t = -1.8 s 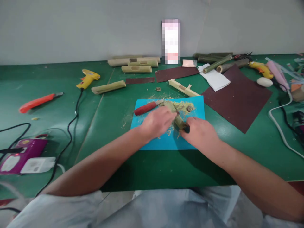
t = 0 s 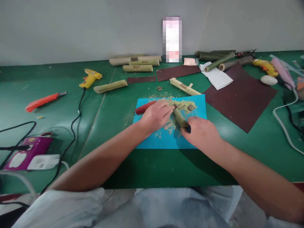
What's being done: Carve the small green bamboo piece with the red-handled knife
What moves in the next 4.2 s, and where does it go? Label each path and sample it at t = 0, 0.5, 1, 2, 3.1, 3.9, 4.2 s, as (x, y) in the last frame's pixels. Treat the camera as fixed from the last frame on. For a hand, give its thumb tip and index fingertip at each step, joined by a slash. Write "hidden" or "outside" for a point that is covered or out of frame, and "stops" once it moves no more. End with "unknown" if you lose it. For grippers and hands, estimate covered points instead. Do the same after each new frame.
small folded sandpaper piece: (173, 107) (176, 112) (180, 123) (180, 117) (176, 116) (175, 109) (174, 107)
left hand: (174, 116)/(177, 114) (176, 116)/(177, 116) (177, 120)/(178, 121) (177, 123)/(181, 119) (174, 115)/(178, 113) (175, 116)/(178, 114) (176, 117)/(179, 115)

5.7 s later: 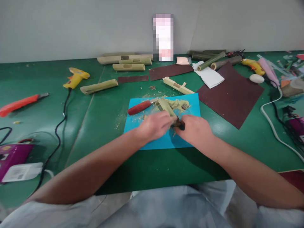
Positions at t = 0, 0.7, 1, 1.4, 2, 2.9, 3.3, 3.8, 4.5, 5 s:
small folded sandpaper piece: hidden (170, 113) (175, 120) (174, 122) (165, 102) (171, 113) (174, 117) (169, 110) (176, 122) (175, 122)

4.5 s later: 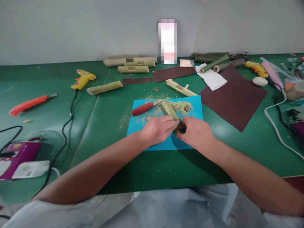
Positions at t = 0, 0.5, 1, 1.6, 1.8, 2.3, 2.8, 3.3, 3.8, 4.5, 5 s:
small folded sandpaper piece: (178, 124) (177, 123) (176, 119) (172, 112) (178, 126) (179, 125) (176, 120) (170, 108) (163, 105) (162, 105) (159, 99)
left hand: (173, 120)/(177, 118) (173, 120)/(175, 119) (173, 120)/(176, 117) (172, 120)/(175, 118) (173, 120)/(176, 119) (173, 119)/(175, 118) (171, 115)/(174, 114) (169, 111)/(172, 110) (166, 104)/(168, 107) (166, 105)/(166, 107) (161, 101)/(160, 105)
right hand: (180, 128)/(184, 126) (181, 128)/(183, 126) (181, 128)/(184, 127) (178, 128)/(183, 126) (179, 128)/(183, 126) (179, 128)/(183, 126) (179, 128)/(184, 126) (177, 127)/(184, 126) (172, 129)/(183, 126) (174, 127)/(183, 124) (173, 125)/(180, 122)

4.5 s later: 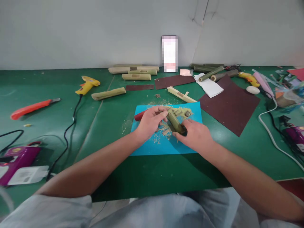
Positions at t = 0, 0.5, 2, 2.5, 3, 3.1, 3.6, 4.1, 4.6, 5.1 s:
small green bamboo piece: (175, 122) (170, 123) (170, 124) (167, 118) (170, 118) (170, 119) (172, 123) stops
small folded sandpaper piece: (164, 112) (161, 106) (147, 95) (141, 98) (150, 108) (150, 108) (148, 116) (154, 117) stops
left hand: (167, 112)/(167, 113) (163, 109)/(162, 112) (149, 99)/(147, 100) (143, 104)/(142, 95) (155, 112)/(149, 100) (155, 112)/(151, 102) (153, 116)/(150, 116) (154, 119)/(157, 118) (152, 118)/(154, 117) (154, 118)/(156, 115)
right hand: (175, 133)/(183, 130) (174, 131)/(180, 128) (167, 111)/(162, 112) (181, 118)/(179, 113) (180, 126)/(183, 122) (179, 127)/(182, 123) (177, 129)/(178, 123) stops

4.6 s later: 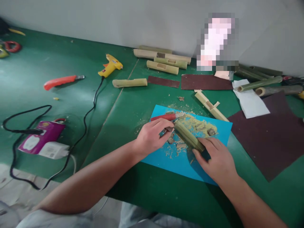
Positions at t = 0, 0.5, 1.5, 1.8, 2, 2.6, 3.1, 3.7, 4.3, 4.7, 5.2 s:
small folded sandpaper piece: (170, 129) (170, 127) (174, 126) (174, 126) (175, 129) (184, 138) (178, 130) (178, 132) (183, 141) (183, 139) (181, 135)
left hand: (171, 129)/(173, 129) (173, 129)/(176, 125) (177, 128)/(179, 125) (177, 127)/(178, 127) (179, 130)/(179, 132) (183, 134)/(181, 136) (181, 133)/(182, 131) (180, 132)/(181, 132) (184, 138)/(182, 139) (183, 138)/(181, 140) unknown
right hand: (195, 149)/(196, 140) (193, 149)/(195, 141) (192, 150)/(194, 147) (191, 150)/(193, 147) (191, 150)/(193, 149) (189, 150)/(193, 151) (189, 150)/(192, 149) (188, 150)/(192, 148) (188, 150)/(192, 150) stops

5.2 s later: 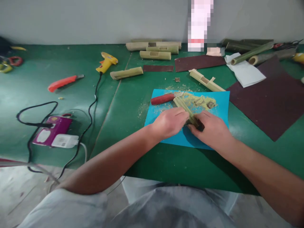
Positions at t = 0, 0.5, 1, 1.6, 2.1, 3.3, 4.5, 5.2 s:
small folded sandpaper piece: (181, 109) (179, 107) (179, 106) (179, 106) (181, 109) (189, 122) (189, 124) (188, 121)

